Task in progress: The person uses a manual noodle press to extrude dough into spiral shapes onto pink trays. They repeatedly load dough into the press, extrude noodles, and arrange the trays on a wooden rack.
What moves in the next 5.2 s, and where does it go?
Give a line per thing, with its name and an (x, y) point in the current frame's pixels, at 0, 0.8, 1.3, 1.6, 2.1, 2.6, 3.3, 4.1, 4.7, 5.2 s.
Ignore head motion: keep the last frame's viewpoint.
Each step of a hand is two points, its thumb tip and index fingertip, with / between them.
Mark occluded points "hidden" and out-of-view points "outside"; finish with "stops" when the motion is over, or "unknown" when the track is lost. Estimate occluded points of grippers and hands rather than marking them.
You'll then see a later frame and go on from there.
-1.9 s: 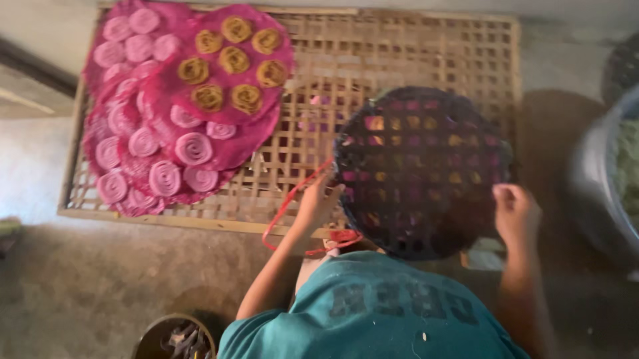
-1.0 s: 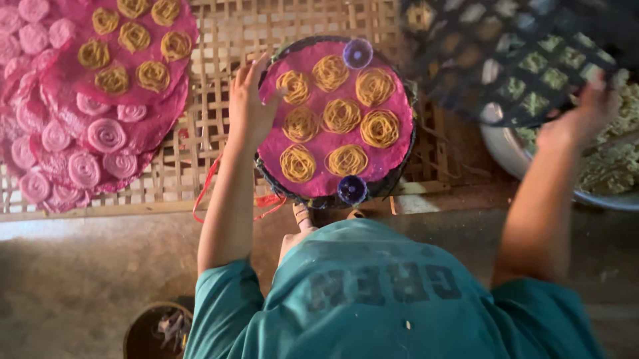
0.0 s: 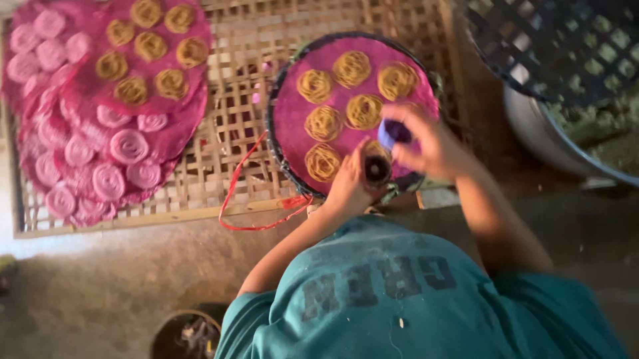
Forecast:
woven tray with green string: (354, 115) (354, 115) (354, 115) (354, 115) (354, 115) (354, 115) (397, 98) (578, 38) stops
pink sheet of yellow noodle spirals: (354, 112) (354, 112) (378, 120) (385, 118) (306, 53) (233, 67) stops
light blue plastic cup: (394, 133) (547, 168) (582, 165) (582, 165) (582, 165) (582, 165) (582, 165) (582, 165) (582, 165) hidden
dark blue plastic cup: (375, 182) (514, 170) (532, 168) stops
dark plastic cup: (376, 168) (532, 169) hidden hidden hidden hidden hidden hidden hidden hidden
purple plastic cup: hidden hidden hidden hidden hidden hidden hidden (362, 53) (373, 179) (533, 151)
blue-violet plastic cup: hidden hidden hidden hidden hidden hidden hidden (345, 173) (366, 185) (521, 150)
orange plastic cup: hidden hidden hidden hidden hidden hidden hidden (520, 112) (392, 176) (526, 153)
left hand: (385, 190)/(370, 140) (317, 147)/(304, 128) (318, 133)/(306, 131) (315, 123)/(308, 119) (197, 53)/(196, 44) (303, 144)/(302, 135) (291, 133)/(290, 121) (373, 63)/(362, 36) (376, 200)/(366, 152) (361, 170)/(351, 145)
right hand: (393, 146)/(387, 110) (508, 158)/(538, 141) (448, 106)/(455, 100) (444, 94)/(449, 90) outside (486, 126)/(507, 115) (512, 125)/(511, 122) (593, 96)/(612, 95) (386, 191)/(384, 156) (519, 163)/(551, 134)

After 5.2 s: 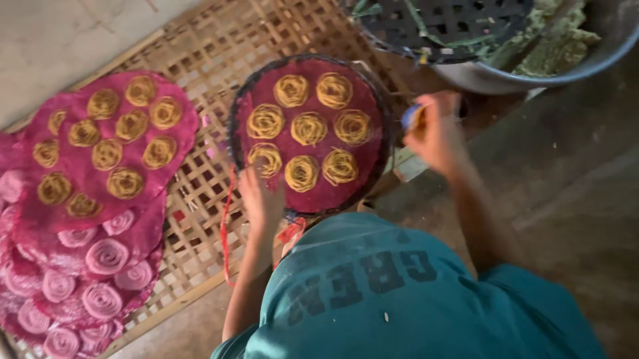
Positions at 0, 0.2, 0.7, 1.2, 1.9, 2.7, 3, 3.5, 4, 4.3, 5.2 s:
woven tray with blue string: (312, 135) (312, 135) (312, 135) (312, 135) (312, 135) (288, 124) outside (381, 135) stops
crimson sheet of yellow noodle spirals: (310, 133) (310, 133) (310, 133) (308, 141) (173, 101) stops
purple plastic cup: (414, 118) (471, 112) (476, 124) hidden hidden hidden hidden hidden hidden hidden hidden
blue-violet plastic cup: (409, 119) (466, 113) (471, 127) hidden hidden hidden hidden hidden hidden hidden hidden
orange plastic cup: (420, 120) (477, 111) (473, 125) stops
blue plastic cup: hidden hidden hidden hidden hidden hidden (290, 94) (288, 117) (354, 213) (348, 207) (412, 214)
brown plastic cup: hidden hidden hidden hidden hidden hidden (379, 195) (379, 195) (346, 233) (366, 232) (426, 226)
magenta plastic cup: hidden hidden hidden hidden hidden hidden (435, 104) (435, 104) (385, 130) (348, 222) (425, 219)
left hand: (280, 180)/(261, 161) (269, 180)/(253, 166) (267, 177)/(258, 172) (250, 172)/(246, 160) (168, 172)/(162, 159) (213, 172)/(206, 169) (318, 42)/(312, 22) (312, 112)/(290, 93) (360, 225)/(356, 191) (341, 224)/(337, 180) (403, 225)/(395, 170)
right hand: (410, 132)/(420, 99) (460, 120)/(493, 83) (396, 127)/(400, 110) (341, 94)/(344, 88) (302, 103)/(308, 85) (382, 105)/(379, 89) outside (514, 76)/(530, 55) (382, 126)/(384, 100) (347, 220)/(342, 188) (405, 221)/(410, 189)

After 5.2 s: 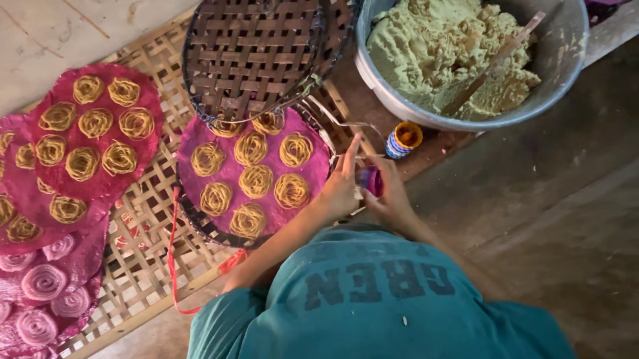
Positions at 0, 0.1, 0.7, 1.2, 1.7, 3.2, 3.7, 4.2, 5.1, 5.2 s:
woven tray with green string: (337, 45) (337, 45) (337, 45) outside outside hidden hidden hidden hidden hidden
woven tray with blue string: (256, 55) (256, 55) outside outside outside outside stops
woven tray with red string: (255, 175) (255, 175) (255, 175) (255, 175) (255, 175) (255, 175) (255, 175) (255, 175) (299, 91) (320, 76)
magenta sheet of yellow noodle spirals: (254, 168) (254, 168) (254, 168) (254, 168) (254, 168) (292, 128) (208, 108) (118, 153) stops
blue plastic cup: (367, 181) (409, 155) hidden hidden hidden (416, 98) (416, 98) hidden hidden hidden
brown plastic cup: (361, 181) (412, 151) hidden hidden hidden (414, 100) (414, 100) hidden hidden hidden
magenta plastic cup: (374, 182) (417, 156) (507, 76) (473, 82) stops
left hand: (362, 196)/(353, 133) (373, 178)/(351, 122) (329, 24)/(332, 18) outside outside (250, 123)/(244, 111) (156, 106)/(153, 99) (149, 160)/(159, 161) (248, 174)/(250, 167) (259, 180)/(250, 165)
right hand: (363, 190)/(369, 155) (397, 164)/(413, 131) (472, 102)/(503, 72) outside outside (374, 124)/(377, 118) (296, 83)/(299, 84) (313, 146)/(318, 134) (343, 143)/(355, 125) (382, 143)/(399, 115)

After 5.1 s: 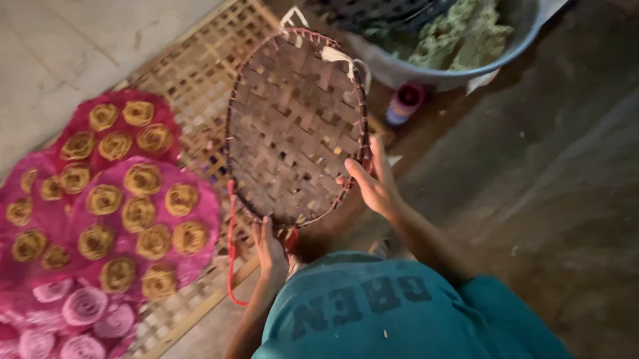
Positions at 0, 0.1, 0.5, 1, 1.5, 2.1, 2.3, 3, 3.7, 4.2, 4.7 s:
woven tray with red string: (297, 130) (309, 112) (533, 40) outside outside outside outside outside (438, 72) (410, 100) (437, 104)
magenta plastic cup: (409, 96) (409, 96) (409, 96) (361, 144) (461, 184) (498, 34) (485, 32) (499, 22) (513, 11) stops
left hand: (266, 219)/(265, 212) (280, 221)/(267, 210) (385, 195)/(361, 184) (365, 158)/(339, 144) (456, 191)/(427, 186) (501, 45)/(472, 40) (489, 44)/(461, 42) (519, 104)/(471, 121) (424, 193)/(402, 204) (398, 216)/(386, 224) (437, 225)/(422, 222)
right hand: (350, 164)/(355, 145) (388, 154)/(395, 124) outside/(638, 59) outside outside outside outside outside outside outside outside

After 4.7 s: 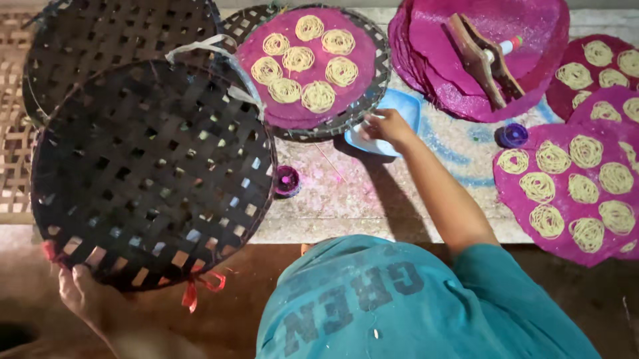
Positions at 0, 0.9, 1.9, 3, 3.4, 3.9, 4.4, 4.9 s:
woven tray with red string: (153, 175) (255, 117) (402, 149) (437, 145) stops
pink sheet of pale noodle spirals: (574, 189) (574, 189) (574, 189) (574, 189) outside outside outside outside
left hand: (90, 275)/(91, 265) (136, 207)/(148, 187) (343, 162)/(331, 148) (521, 174)/(513, 159) (531, 170)/(526, 160) (584, 160)/(573, 155) outside outside
right hand: (367, 117)/(366, 116) (519, 191)/(492, 159) (525, 201)/(525, 187) outside outside outside outside outside

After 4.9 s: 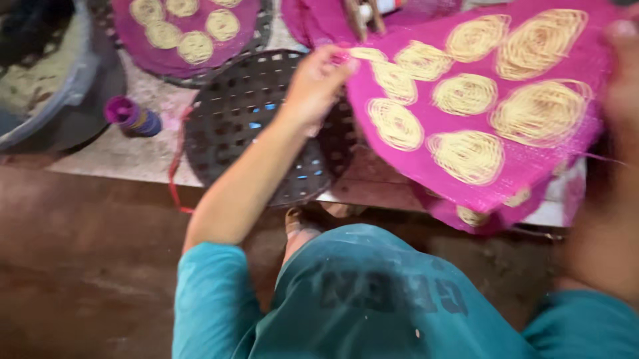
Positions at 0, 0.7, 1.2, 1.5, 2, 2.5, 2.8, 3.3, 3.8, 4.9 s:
woven tray with red string: (268, 130) (268, 130) (268, 130) (268, 130) (268, 130) (268, 130) (268, 130) (268, 130) (257, 128) (236, 101)
pink sheet of pale noodle spirals: (469, 98) (272, 120) (272, 120) (272, 120) (272, 120) (272, 120) (272, 120) (272, 120) (265, 122) (241, 95)
blue plastic cup: hidden hidden hidden hidden (147, 160) (152, 152) (152, 152) (152, 152) (190, 164) (186, 114)
magenta plastic cup: (120, 110) (120, 110) (108, 107) (92, 107) (170, 159) (115, 127) (22, 98) (63, 107) stops
indigo plastic cup: (346, 88) (346, 88) (348, 86) (302, 59) (137, 55) (132, 59) (132, 59) (132, 59) (175, 72) (188, 37)
violet plastic cup: (348, 85) (348, 85) (352, 83) (309, 55) (146, 49) (290, 86) (301, 99) (300, 93) (308, 105) (326, 104)
left hand: (353, 66)/(351, 59) (120, 122)/(76, 98) (97, 108)/(54, 80) (78, 105)/(31, 80) (151, 165)/(129, 127) (109, 131)/(78, 99) (45, 101)/outside (82, 124)/(50, 104) (139, 130)/(177, 126) (194, 127)/(158, 89)
right hand: (572, 42)/(578, 34) (348, 87)/(351, 63) (348, 104)/(351, 70) (297, 76)/(310, 42) (150, 72)/(145, 31) (279, 102)/(289, 66) (290, 112)/(304, 82) (288, 105)/(306, 75) (328, 140)/(333, 138) (326, 122)/(347, 100)

